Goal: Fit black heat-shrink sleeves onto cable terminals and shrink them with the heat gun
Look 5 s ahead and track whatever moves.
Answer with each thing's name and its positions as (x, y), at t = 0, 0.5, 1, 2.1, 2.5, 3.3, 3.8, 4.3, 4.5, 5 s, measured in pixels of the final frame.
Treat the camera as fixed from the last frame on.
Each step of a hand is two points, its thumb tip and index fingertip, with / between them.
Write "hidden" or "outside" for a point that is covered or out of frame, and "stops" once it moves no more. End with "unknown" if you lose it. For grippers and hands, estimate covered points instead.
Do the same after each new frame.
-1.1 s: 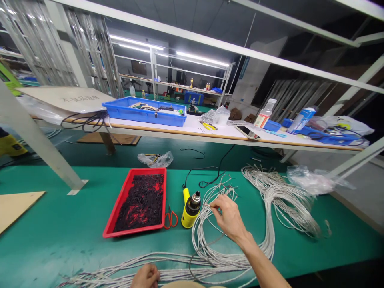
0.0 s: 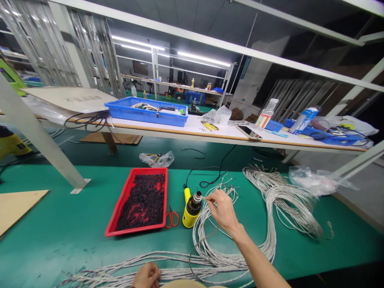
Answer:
white cable with terminals: (209, 200) (214, 204) (212, 209) (216, 213) (221, 212) (209, 201) (211, 207) (213, 209) stops
right hand: (210, 199)/(207, 202) (213, 204)/(211, 206) (207, 200)/(207, 207) (210, 203)/(209, 208) (215, 201)/(215, 207) (209, 201)/(207, 203) (211, 207)/(209, 209) (209, 202)/(208, 206) stops

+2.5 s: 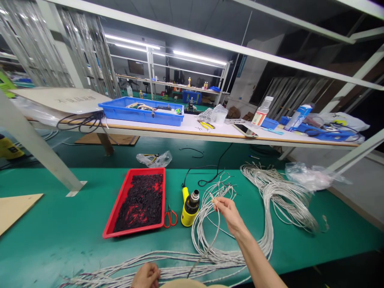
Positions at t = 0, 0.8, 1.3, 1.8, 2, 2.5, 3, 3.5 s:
white cable with terminals: (218, 210) (206, 199) (208, 205) (210, 208) (209, 208) (209, 209) (211, 210) (216, 210)
right hand: (212, 199)/(212, 205) (206, 199)/(204, 202) (208, 205)/(206, 207) (206, 200)/(205, 204) (205, 198)/(204, 204) (204, 200)/(202, 204) (207, 202)/(205, 205) (212, 202)/(211, 207)

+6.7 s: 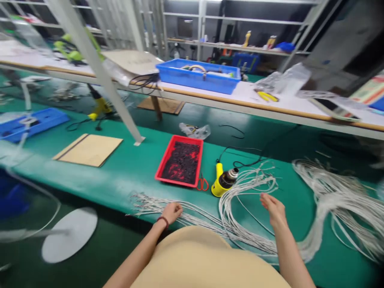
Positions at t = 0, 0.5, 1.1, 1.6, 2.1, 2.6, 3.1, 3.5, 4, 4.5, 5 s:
white cable with terminals: hidden hidden (176, 203) (168, 189) (176, 185) (180, 186) (178, 188) (182, 191) (184, 190) (195, 186) (191, 191)
left hand: (183, 210)/(180, 212) (155, 205)/(154, 205) (169, 195)/(172, 198) (175, 191)/(172, 197) (173, 192)/(173, 195) (179, 185)/(185, 185) (182, 188)/(185, 191) (184, 191)/(185, 189) (184, 189)/(186, 188) (172, 179)/(174, 182) (171, 172)/(169, 170)
right hand: (258, 193)/(260, 195) (192, 206)/(190, 204) (193, 214)/(192, 214) (182, 194)/(180, 187) (175, 186)/(170, 187) (179, 187)/(177, 200) (185, 180)/(177, 175) (187, 188)/(182, 185) (185, 194)/(180, 184) (195, 187)/(194, 178) (191, 191)/(189, 185)

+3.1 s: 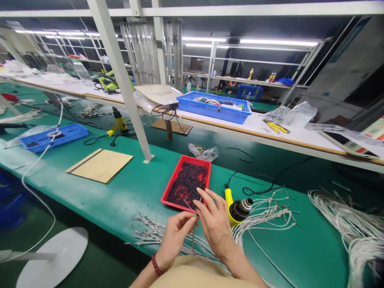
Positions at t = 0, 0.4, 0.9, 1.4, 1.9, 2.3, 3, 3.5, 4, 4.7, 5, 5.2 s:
white cable with terminals: (194, 218) (197, 221) (198, 219) (209, 216) (205, 220) (205, 220) (209, 224) stops
black heat-shrink sleeve: hidden hidden hidden hidden hidden hidden (187, 191) (195, 201) stops
left hand: (198, 218)/(200, 222) (199, 222)/(200, 218) (198, 218)/(199, 217) (183, 203)/(185, 207) (180, 194)/(177, 191) (179, 194)/(177, 190) (185, 190)/(186, 191) (194, 198)/(192, 197) stops
right hand: (202, 209)/(193, 202) (202, 217)/(197, 214) (199, 224)/(194, 211) (209, 216)/(208, 206) (206, 221)/(203, 213) (206, 221)/(203, 214) (210, 226)/(206, 219) (213, 229)/(209, 220) stops

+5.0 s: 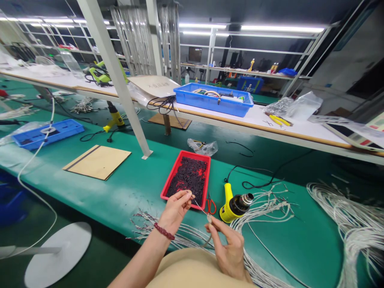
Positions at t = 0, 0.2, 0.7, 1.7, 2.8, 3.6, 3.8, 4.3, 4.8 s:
white cable with terminals: (211, 223) (210, 223) (210, 223) (210, 223) (211, 224) (210, 223) (210, 223) (210, 223) (251, 229)
black heat-shrink sleeve: (194, 198) (194, 199) (193, 197) (193, 199) (203, 208) (204, 209) (204, 209) (204, 210) (250, 215)
left hand: (193, 194)/(190, 192) (193, 194)/(190, 193) (192, 193)/(190, 192) (193, 194)/(190, 192) (203, 203)/(199, 202) (205, 204)/(201, 205) (205, 205)/(201, 204) (205, 205)/(201, 205) (206, 208)/(205, 207)
right hand: (212, 227)/(209, 218) (212, 227)/(208, 218) (211, 226)/(208, 218) (212, 226)/(208, 216) (211, 225)/(208, 217) (210, 225)/(207, 218) (210, 225)/(207, 218) (211, 225)/(207, 218) (254, 223)/(250, 215)

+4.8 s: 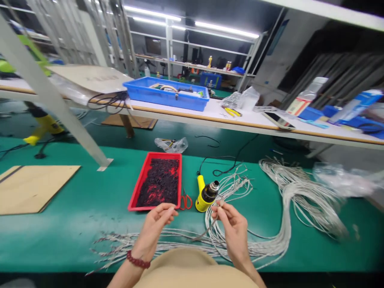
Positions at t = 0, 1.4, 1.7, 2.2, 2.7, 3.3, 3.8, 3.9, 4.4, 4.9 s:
white cable with terminals: (217, 214) (218, 199) (220, 199) (218, 199) (218, 199) (220, 200) (223, 202) (223, 202) (221, 200) (220, 198)
black heat-shrink sleeve: (215, 202) (215, 189) (217, 190) (216, 189) (216, 189) (218, 190) (221, 192) (221, 192) (219, 190) (218, 188)
left hand: (175, 209)/(176, 207) (189, 222)/(186, 221) stops
right hand: (219, 208)/(216, 202) (218, 192)/(217, 191) (219, 194)/(219, 192) (218, 193)/(218, 192) (218, 192)/(218, 192) (220, 194)/(220, 194) (223, 196)/(222, 196) (223, 196)/(223, 196) (221, 194)/(221, 194) (220, 193)/(220, 192)

